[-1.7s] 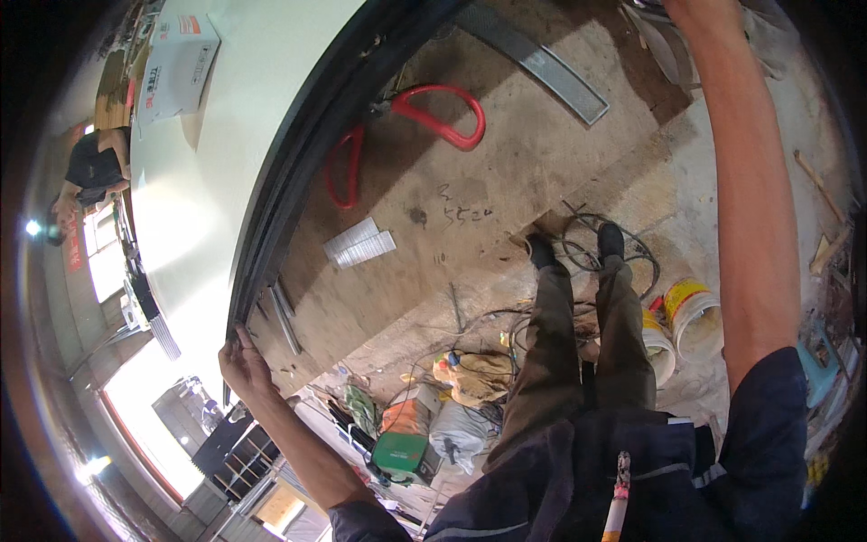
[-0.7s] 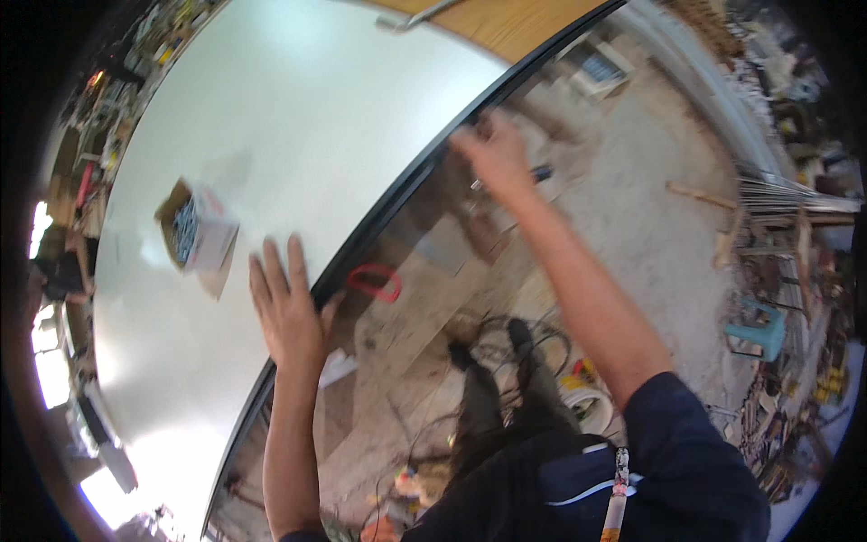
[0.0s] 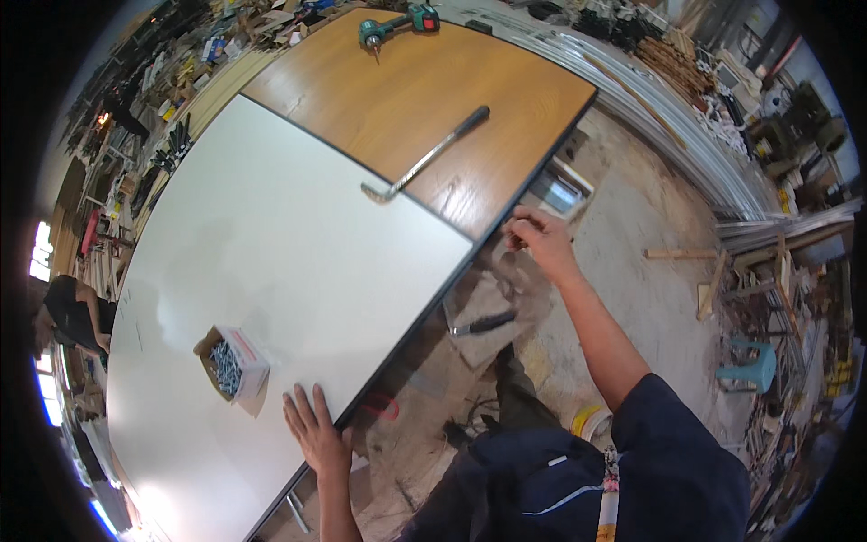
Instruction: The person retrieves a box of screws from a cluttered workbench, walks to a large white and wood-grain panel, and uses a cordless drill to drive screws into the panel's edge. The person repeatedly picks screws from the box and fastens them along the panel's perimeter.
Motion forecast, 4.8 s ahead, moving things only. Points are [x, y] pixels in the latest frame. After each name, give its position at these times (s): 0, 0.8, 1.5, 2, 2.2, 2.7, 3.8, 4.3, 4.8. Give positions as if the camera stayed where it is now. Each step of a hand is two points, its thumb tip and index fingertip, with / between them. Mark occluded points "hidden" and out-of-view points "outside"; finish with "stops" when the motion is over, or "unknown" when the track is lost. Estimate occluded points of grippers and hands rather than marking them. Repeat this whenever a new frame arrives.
teal cordless drill: [393, 26] [393, 26] [393, 26] [393, 26] [393, 26] [393, 26] [419, 45] [591, 79] [679, 223]
left hand: [347, 432]/[314, 390] [345, 439]/[307, 405] [368, 404]/[319, 402] [493, 229]/[480, 179] [498, 239]/[485, 187] [516, 224]/[503, 181] [521, 181]/[508, 156] [540, 184]/[512, 157] [225, 361]/[224, 368]
right hand: [513, 224]/[506, 221] [593, 122]/[584, 130] [568, 121]/[561, 127] [571, 123]/[569, 133] [573, 131]/[572, 140] [484, 22]/[478, 24] [429, 42]/[415, 35] [594, 86]/[579, 82] [680, 221]/[673, 214]

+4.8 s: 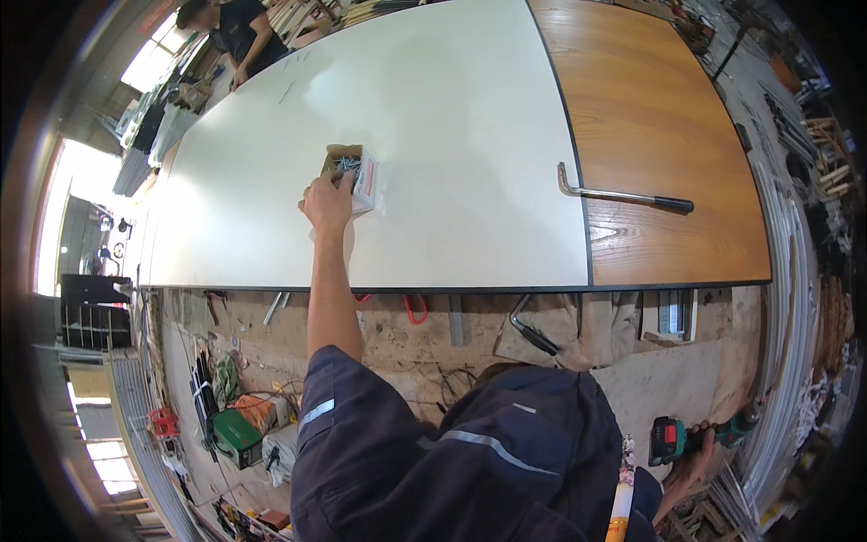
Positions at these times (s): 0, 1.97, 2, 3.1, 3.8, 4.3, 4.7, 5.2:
teal cordless drill: [707, 434] [660, 431] [659, 433] [695, 399] [695, 356] [679, 360] stops
silver screw: hidden [663, 318] [667, 321] [744, 326] [742, 289] [728, 274] stops
left hand: [346, 172]/[340, 174] [665, 318]/[665, 310] [669, 322]/[669, 314] [710, 272]/[733, 246] stops
right hand: [709, 432]/[712, 423] [647, 440]/[653, 415] [645, 442]/[653, 418] [704, 403]/[708, 387] [709, 360]/[713, 347] [702, 362]/[697, 351] [702, 362]/[700, 354] [707, 358]/[703, 345]

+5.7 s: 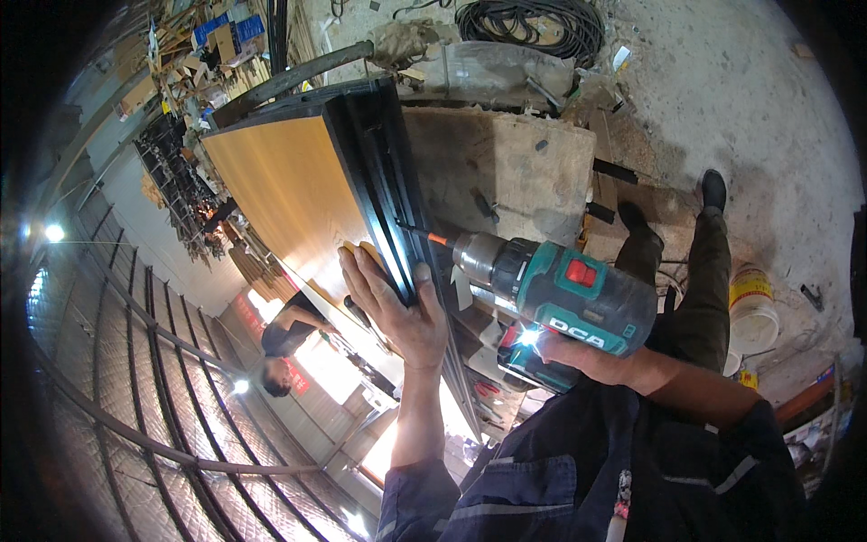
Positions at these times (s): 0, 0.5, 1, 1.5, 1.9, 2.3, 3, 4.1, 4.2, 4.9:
teal cordless drill: [566, 305] [569, 299] [569, 295] [568, 282] [568, 287] [574, 287] [574, 287] [689, 351] [691, 366] [621, 427]
left hand: [419, 270]/[357, 252] [418, 271]/[358, 252] [416, 270]/[358, 251] [438, 266]/[356, 249] [438, 264]/[354, 248] [437, 261]/[353, 250] [436, 264]/[353, 252] [409, 248]/[371, 233] [411, 298]/[394, 287] [403, 375]/[402, 373]
right hand: [537, 351]/[527, 320] [539, 349]/[525, 316] [539, 343]/[528, 312] [541, 315]/[538, 315] [542, 320]/[544, 339] [542, 323]/[536, 325] [540, 328]/[529, 300] [679, 351]/[672, 298] [685, 369]/[687, 324] [613, 429]/[617, 416]

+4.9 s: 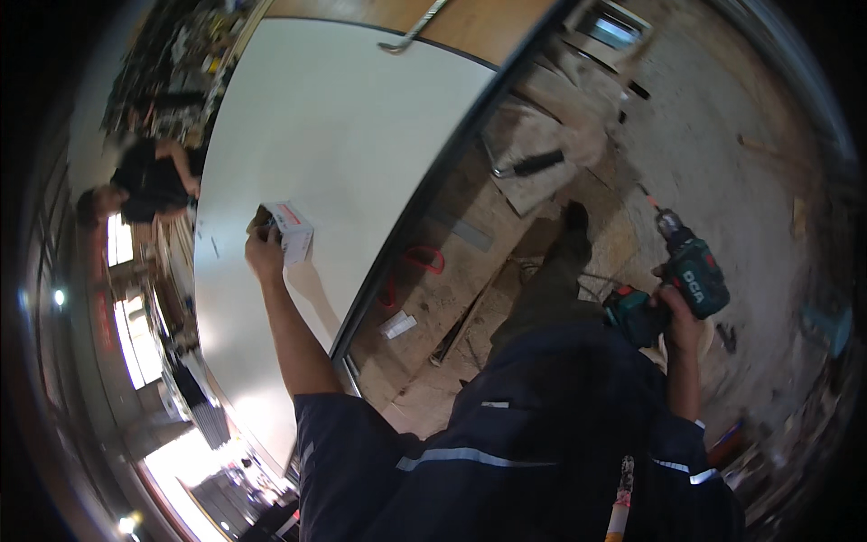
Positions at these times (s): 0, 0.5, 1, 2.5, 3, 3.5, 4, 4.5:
teal cordless drill: [677, 282] [606, 383] [549, 401] [548, 387] [553, 383] [515, 378] [515, 347] [498, 334]
silver screw: hidden hidden hidden [481, 327] [475, 329] [433, 317] [433, 263] [422, 250]
left hand: [275, 225]/[271, 226] [273, 213]/[269, 209] [287, 256]/[286, 248] [474, 326]/[480, 314] [471, 329]/[476, 323] [429, 312]/[439, 313] [365, 268]/[352, 246] [366, 263]/[356, 241]
right hand: [665, 291]/[666, 270] [591, 390]/[592, 377] [528, 405]/[535, 391] [531, 400]/[532, 379] [539, 402]/[541, 379] [508, 397]/[510, 368] [494, 361]/[493, 353] [479, 350]/[474, 339]

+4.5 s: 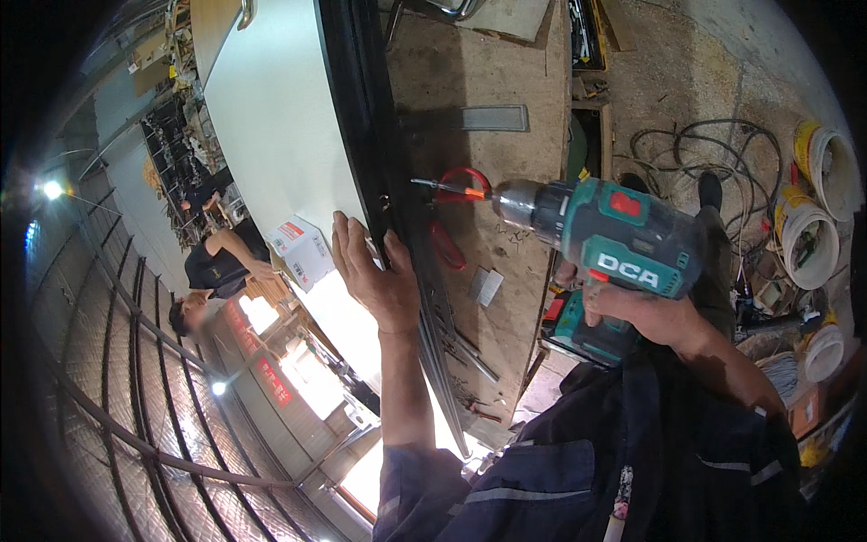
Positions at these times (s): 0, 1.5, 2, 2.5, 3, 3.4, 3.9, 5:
teal cordless drill: [612, 257] [563, 269] [548, 262] [591, 227] [577, 242] [570, 245] [564, 261] [574, 249]
silver screw: [423, 182] [382, 181] [377, 179] hidden hidden hidden [380, 188] hidden
right hand: [588, 298]/[575, 282] [539, 321]/[523, 295] [523, 309]/[508, 270] [552, 296]/[544, 269] [548, 307]/[538, 268] [543, 305]/[527, 274] [531, 304]/[516, 270] [541, 306]/[519, 282]

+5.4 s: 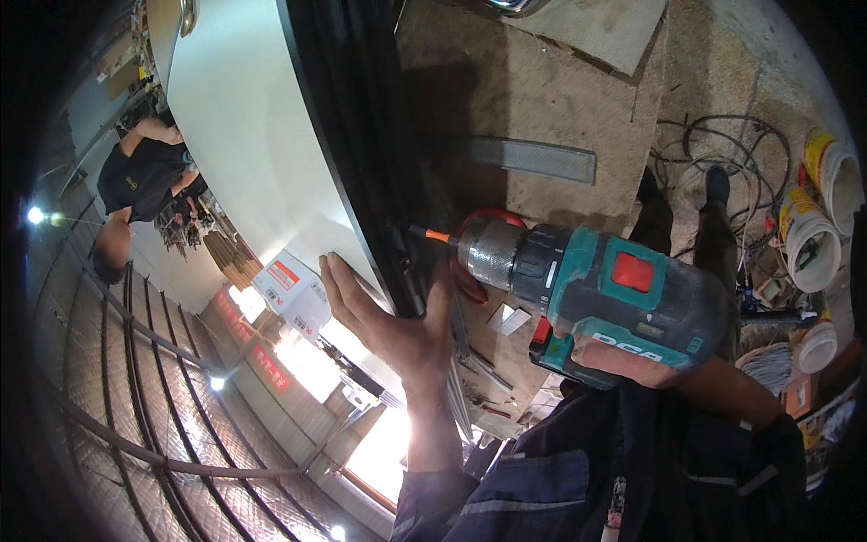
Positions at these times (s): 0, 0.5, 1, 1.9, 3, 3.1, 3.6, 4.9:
teal cordless drill: [616, 301] [614, 302] [615, 301] [611, 291] [738, 349] [751, 353] [752, 367] [638, 431]
white cardboard box of screws: [293, 293] [293, 293] [293, 293] [293, 293] [293, 293] [293, 293] [297, 291] [426, 403]
left hand: [432, 275]/[335, 257] [430, 278]/[335, 260] [401, 286]/[336, 259] [399, 274]/[341, 259] [420, 251]/[342, 239] [422, 248]/[349, 236] [325, 305]/[313, 306] [422, 408]/[421, 405]
right hand: [580, 357]/[557, 347] [580, 366]/[560, 349] [582, 363]/[561, 348] [573, 360]/[562, 314] [733, 363]/[724, 318] [745, 358]/[746, 325] [749, 366]/[746, 347] [627, 435]/[633, 427]

